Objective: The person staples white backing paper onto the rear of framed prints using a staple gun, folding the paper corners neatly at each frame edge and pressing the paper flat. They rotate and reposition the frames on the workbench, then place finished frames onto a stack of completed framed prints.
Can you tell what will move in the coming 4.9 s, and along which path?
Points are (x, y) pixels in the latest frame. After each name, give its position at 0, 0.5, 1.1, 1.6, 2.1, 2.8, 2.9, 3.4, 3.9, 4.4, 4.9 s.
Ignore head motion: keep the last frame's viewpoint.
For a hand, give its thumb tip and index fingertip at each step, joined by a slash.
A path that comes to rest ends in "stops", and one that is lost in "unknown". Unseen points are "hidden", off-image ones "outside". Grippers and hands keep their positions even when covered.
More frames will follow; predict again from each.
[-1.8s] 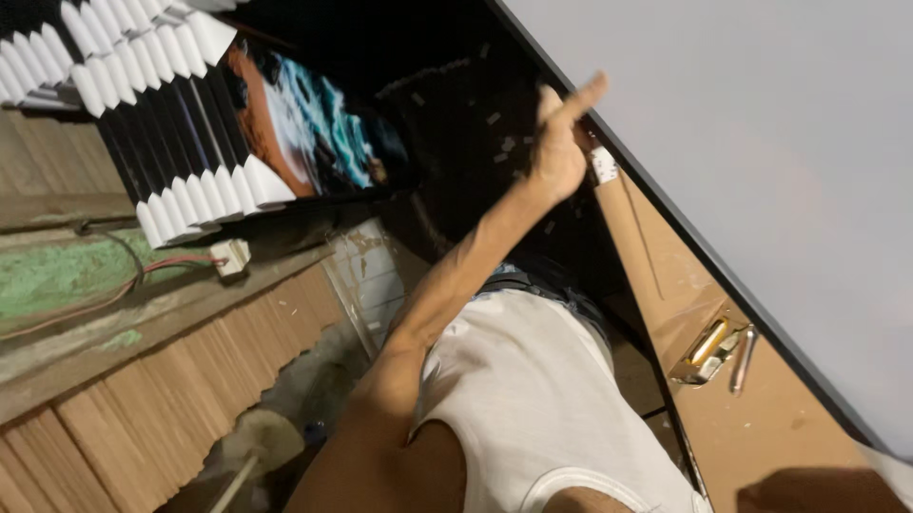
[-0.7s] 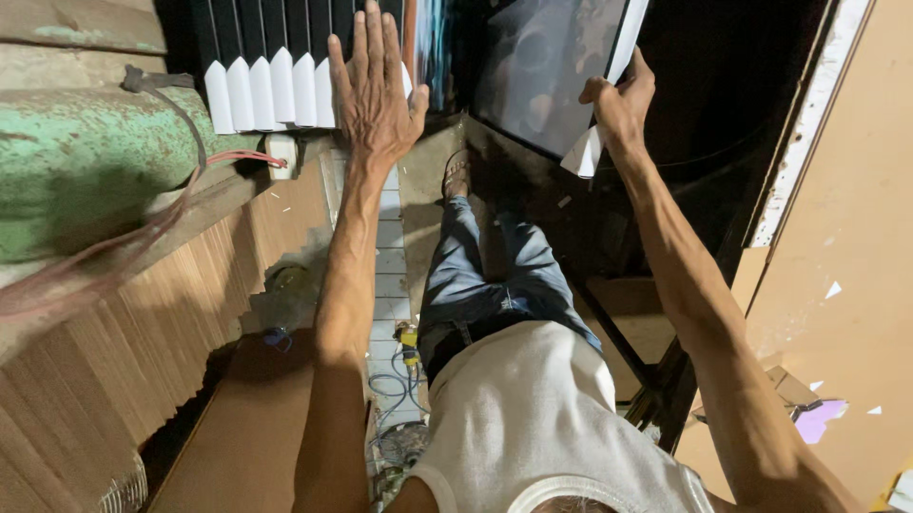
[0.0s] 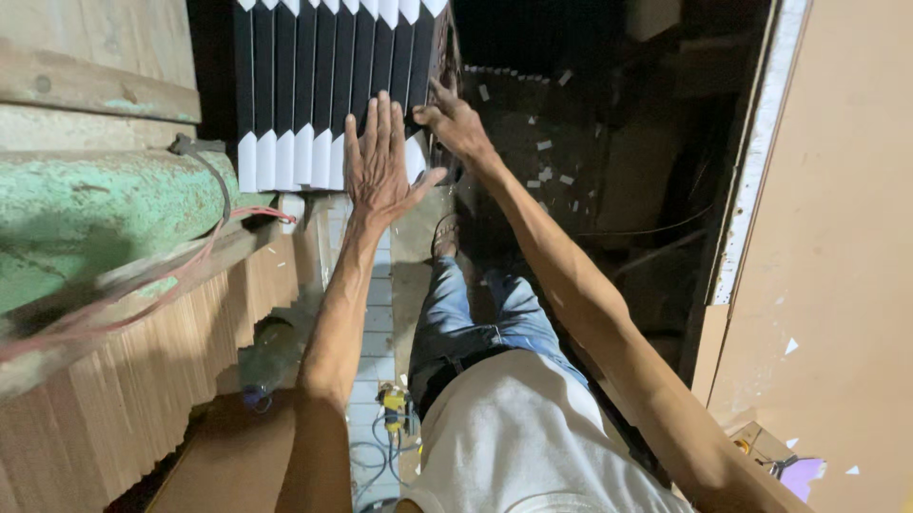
black-framed pottery print: (439, 86) (456, 106) stops
black-framed sunset print with white back: hidden hidden hidden outside outside outside outside outside (872, 192) (861, 219) (861, 219)
left hand: (443, 169)/(393, 102) (403, 153)/(395, 111) (747, 55)/(753, 48) (784, 95)/(788, 84) (792, 57)/(808, 31) outside outside outside (879, 189)/(889, 139) (847, 173)/(845, 155) (782, 364)/(779, 355)
right hand: (407, 100)/(421, 53) (646, 195)/(638, 169) outside outside outside (804, 487)/(858, 460) (846, 498)/(888, 471) outside (724, 481)/outside (730, 445)/(758, 512) (740, 468)/(753, 511)

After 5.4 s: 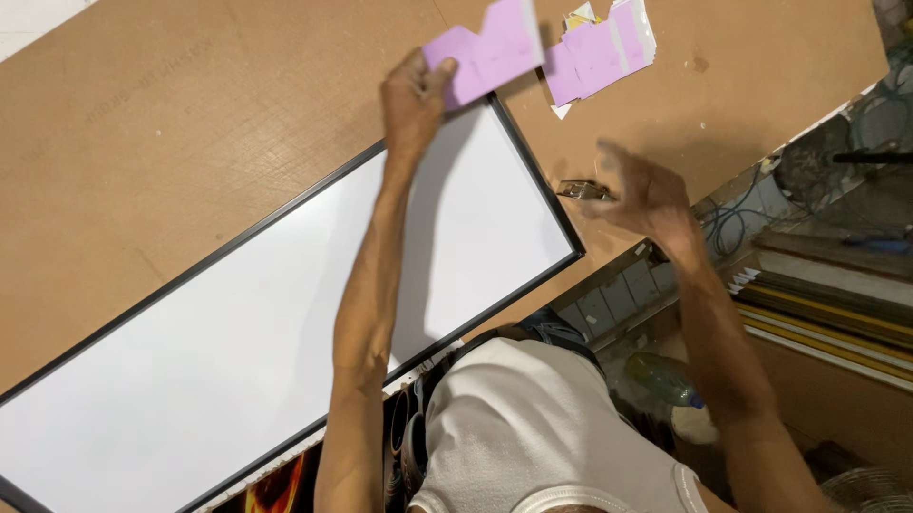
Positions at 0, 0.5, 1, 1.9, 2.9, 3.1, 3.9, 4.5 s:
black-framed sunset print with white back: (292, 321) (292, 321) (292, 321) (292, 321) (269, 342) (260, 354) (267, 349) (280, 329)
metal staple gun: (588, 192) (588, 192) (588, 192) (588, 192) (588, 192) (588, 192) (588, 192) (607, 113)
purple and white paper corner: (485, 54) (473, 53) (485, 63) (444, 114) (438, 128) (439, 128) (440, 119) (440, 115)
left hand: (449, 62)/(455, 60) (436, 44)/(422, 72) (459, 44)/(449, 56) (420, 117)/(413, 120) (446, 153)/(440, 132) (451, 153)/(440, 128) (473, 132)/(441, 113) (471, 127)/(444, 111)
right hand: (583, 208)/(603, 145) (636, 137)/(666, 101) (508, 80)/(513, 75) (477, 135)/(469, 126) (461, 143)/(466, 143) (463, 135)/(467, 129) (520, 127)/(526, 95) (628, 141)/(621, 123)

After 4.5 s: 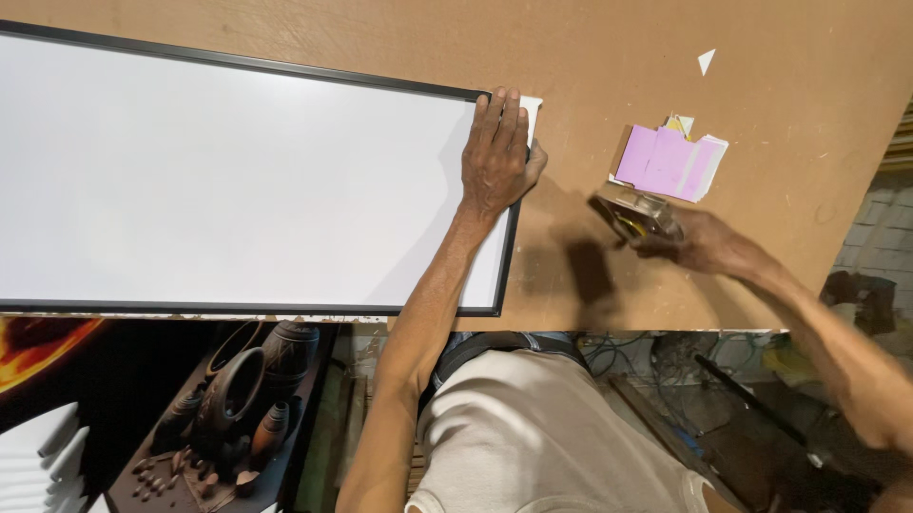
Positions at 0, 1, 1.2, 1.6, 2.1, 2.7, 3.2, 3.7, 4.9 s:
black-framed sunset print with white back: (242, 185) (242, 185) (242, 185) (255, 198) (260, 200) (245, 239) (368, 277) (368, 305) (368, 305)
metal staple gun: (642, 218) (578, 106) (617, 123) (602, 214) stops
purple and white paper corner: hidden hidden hidden hidden (671, 152) (721, 255) (552, 320) (508, 295) (483, 278)
left hand: (532, 141)/(524, 110) (537, 147)/(526, 115) (536, 143)/(520, 105) (448, 310)/(433, 281) (435, 295)/(431, 279) (439, 284)/(428, 266) (433, 263)/(423, 258) (494, 341)/(500, 327) (455, 301)/(459, 291)
right hand: (638, 250)/(640, 233) (601, 132)/(612, 112) (606, 144)/(616, 143) (640, 155)/(645, 137) (615, 178)/(649, 98) (733, 241)/(723, 232) (573, 297)/(564, 290) (531, 268)/(531, 259) (501, 250)/(504, 238)

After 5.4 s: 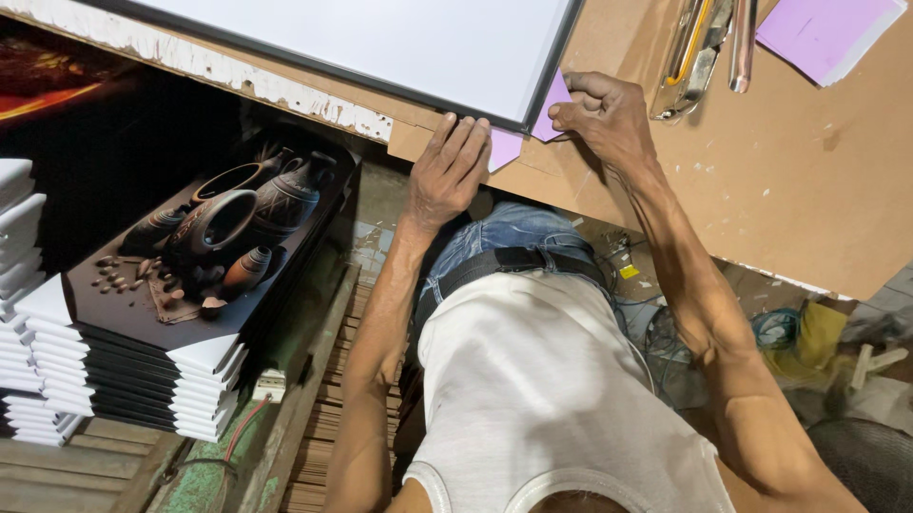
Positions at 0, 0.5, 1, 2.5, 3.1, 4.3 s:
black-framed sunset print with white back: (364, 40) (364, 40) (364, 40) outside outside outside
metal staple gun: (706, 54) (706, 54) (706, 54) (692, 85) (551, 187) (629, 183)
purple and white paper corner: (525, 133) (533, 132) (530, 131) (530, 142) (518, 151) (543, 109)
left hand: (485, 151)/(488, 139) (495, 152)/(496, 136) (500, 150)/(507, 151) (496, 151)/(519, 153) (496, 152)/(521, 154) (512, 124)/(505, 103)
right hand: (554, 111)/(553, 84) (570, 119)/(558, 101) (542, 122)/(550, 124) (672, 119)/(717, 73) (552, 237)/(563, 196) (623, 25)/outside

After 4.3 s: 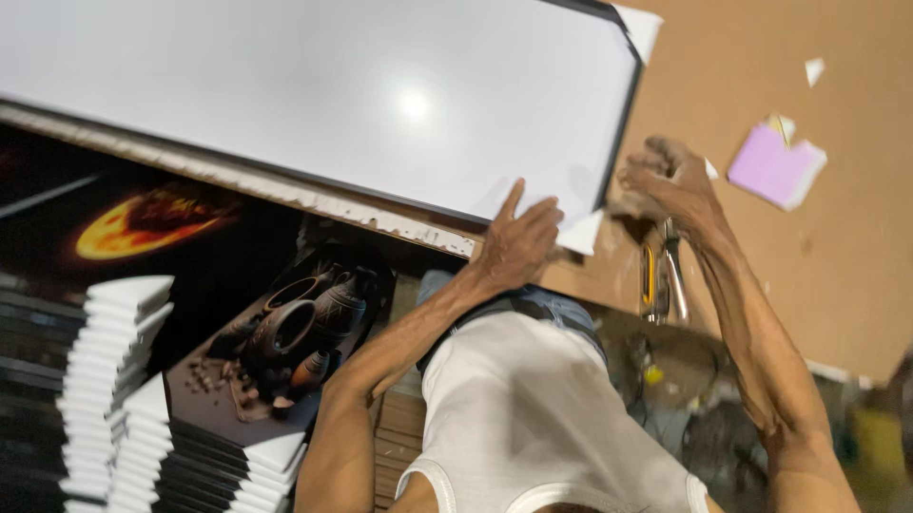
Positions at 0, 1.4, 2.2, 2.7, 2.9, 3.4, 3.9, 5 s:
black-framed sunset print with white back: (314, 107) (342, 23) (273, 98) (314, 90) (332, 100) stops
purple and white paper corner: hidden hidden hidden (746, 205) (737, 211) (685, 154) (614, 73) (581, 108)
left hand: (558, 246)/(552, 232) outside (346, 6)/outside (348, 26)/(340, 0) (429, 41)/(426, 7) (655, 111)/(651, 119) (597, 43)/(587, 39) (563, 85)/(565, 81)
right hand: (633, 180)/(645, 149) (643, 194)/(647, 154) (715, 232)/(766, 162) (750, 243)/(790, 201) (736, 257)/(777, 218) (681, 190)/(735, 143) (628, 89)/(641, 86) (592, 127)/(591, 125)

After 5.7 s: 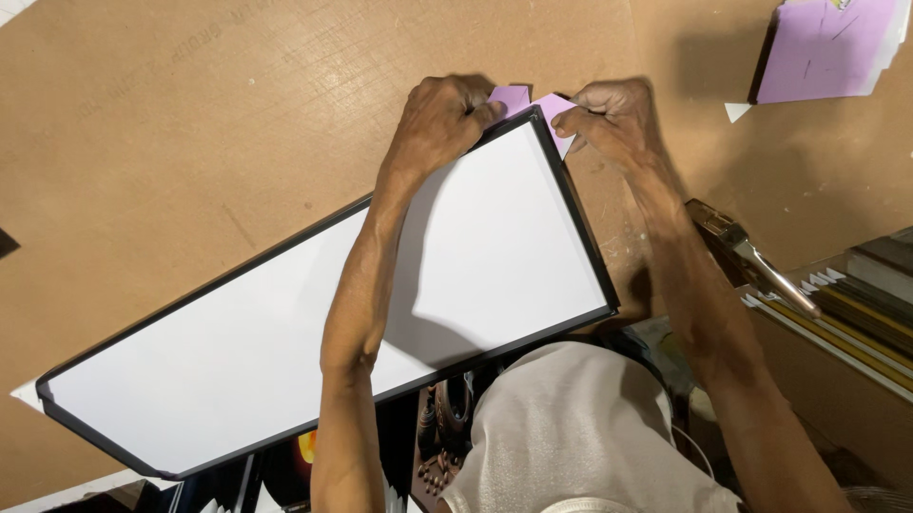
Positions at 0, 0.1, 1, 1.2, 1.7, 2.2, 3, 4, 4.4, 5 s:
black-framed sunset print with white back: (349, 306) (349, 306) (349, 306) (349, 306) (313, 341) (318, 340) (336, 331) (336, 331) (336, 331) (385, 288)
metal staple gun: (745, 256) (745, 256) (745, 256) (745, 256) (745, 256) (745, 256) (683, 113) (610, 45) outside outside
purple and white paper corner: (534, 110) (533, 109) (532, 119) (525, 126) (538, 113) (532, 108) (531, 103) (524, 116) stops
left hand: (494, 109)/(484, 123) (488, 115)/(480, 130) (512, 143)/(507, 120) (511, 131)/(510, 112) (530, 111)/(523, 80) (571, 104)/(520, 78) (560, 98)/(525, 79) (562, 114)/(539, 99) (558, 164)/(505, 139) (524, 296)/(520, 291)
right hand: (561, 114)/(562, 119) (562, 115)/(561, 123) (541, 136)/(539, 132) (539, 139)/(537, 117) (563, 102)/(564, 89) (555, 83)/(561, 80) (728, 143)/(722, 95) (654, 49)/(637, 14) (691, 29)/outside (829, 39)/outside

